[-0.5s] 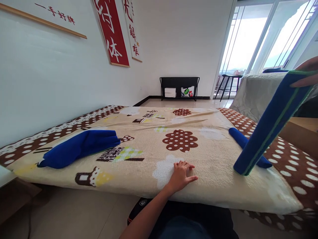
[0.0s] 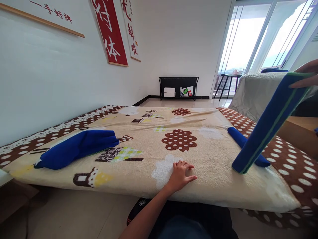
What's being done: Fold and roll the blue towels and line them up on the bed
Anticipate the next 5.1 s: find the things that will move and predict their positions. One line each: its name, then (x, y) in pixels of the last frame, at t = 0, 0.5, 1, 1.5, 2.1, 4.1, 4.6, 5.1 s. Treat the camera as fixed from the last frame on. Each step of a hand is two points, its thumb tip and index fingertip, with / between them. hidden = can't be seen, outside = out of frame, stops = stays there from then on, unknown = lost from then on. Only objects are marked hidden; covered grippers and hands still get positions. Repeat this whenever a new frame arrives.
rolled blue towel: hidden hidden (240, 117) (235, 142) (237, 143) (224, 130) stops
blue towel: hidden hidden hidden hidden hidden hidden (87, 112) (151, 125)
blue towel: (79, 146) (79, 146) (79, 146) (79, 146) (79, 146) hidden (93, 115) (148, 124)
left hand: (198, 176)/(195, 170) (198, 178)/(195, 171) (197, 178)/(195, 171) (193, 178)/(193, 173) (107, 149)/(102, 144) unknown

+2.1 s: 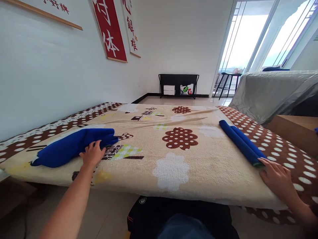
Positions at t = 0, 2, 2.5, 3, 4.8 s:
rolled blue towel: (239, 142) (227, 128) stops
blue towel: hidden hidden (85, 108) (152, 123) (215, 154)
blue towel: (75, 144) hidden (91, 111) (151, 121) (146, 127)

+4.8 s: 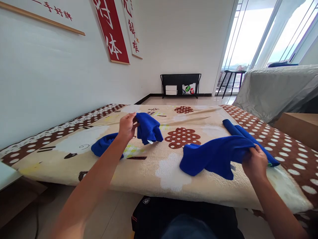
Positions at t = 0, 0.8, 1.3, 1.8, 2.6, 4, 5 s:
blue towel: (219, 154) (235, 150) (236, 150) (237, 151) (218, 143) (189, 148) (189, 151)
blue towel: (148, 127) (116, 135) (111, 136) (99, 136) stops
blue towel: (103, 145) (101, 148) (98, 149) (83, 152) (87, 156) stops
left hand: (137, 112)/(136, 116) (129, 147)/(133, 141) (117, 149)/(121, 141) (101, 150)/(106, 141) unknown
right hand: (247, 145)/(249, 147) (260, 150)/(267, 149) (264, 152)/(269, 150) (265, 153)/(271, 151) (242, 142)/(236, 142) (192, 166)/(188, 161) (200, 153)/(202, 161)

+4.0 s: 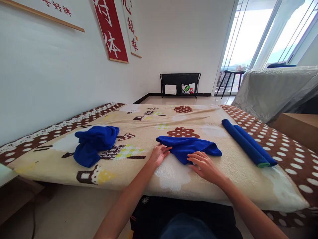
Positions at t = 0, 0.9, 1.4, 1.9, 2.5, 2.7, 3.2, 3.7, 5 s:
blue towel: (188, 147) (188, 151) (188, 149) (196, 150) (193, 158) (193, 156) (193, 157) (186, 141) (179, 143)
left hand: (167, 146)/(163, 146) (166, 140)/(167, 146) (145, 135)/(145, 137) (121, 134)/(121, 133) (152, 152)/(148, 147) (146, 152)/(141, 150) (103, 139)/(104, 137) (126, 110)/(128, 111) (135, 142)/(131, 144)
right hand: (191, 166)/(187, 160) (199, 153)/(201, 161) (236, 137)/(234, 135) (280, 141)/(281, 138) (252, 149)/(251, 148) (261, 151)/(260, 147) (291, 155)/(300, 154) (245, 115)/(250, 114) (226, 142)/(230, 144)

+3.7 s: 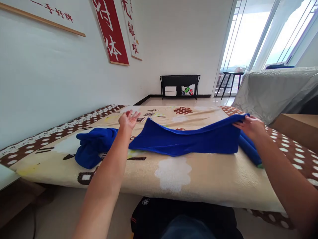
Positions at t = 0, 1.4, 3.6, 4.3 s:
blue towel: (186, 141) (179, 144) stops
left hand: (128, 112)/(129, 112) (136, 143)/(132, 145) stops
right hand: (245, 115)/(250, 115) (226, 143)/(230, 145) (237, 137)/(237, 139) (236, 137)/(236, 140)

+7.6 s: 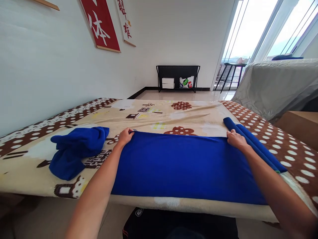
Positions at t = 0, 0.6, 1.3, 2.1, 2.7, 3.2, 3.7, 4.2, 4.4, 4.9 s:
left hand: (134, 133)/(133, 133) (129, 133)/(129, 132) (173, 143)/(172, 137) (164, 138)/(164, 131) (152, 142)/(150, 136) (137, 142)/(135, 137) (157, 151)/(159, 141) (176, 171)/(177, 158) (140, 173)/(139, 161) (107, 186)/(107, 172)
right hand: (229, 138)/(228, 137) (229, 138)/(228, 135) (189, 144)/(188, 138) (193, 140)/(196, 134) (216, 143)/(216, 138) (226, 144)/(227, 140) (207, 152)/(205, 144) (198, 170)/(196, 159) (233, 179)/(233, 165) (257, 191)/(254, 175)

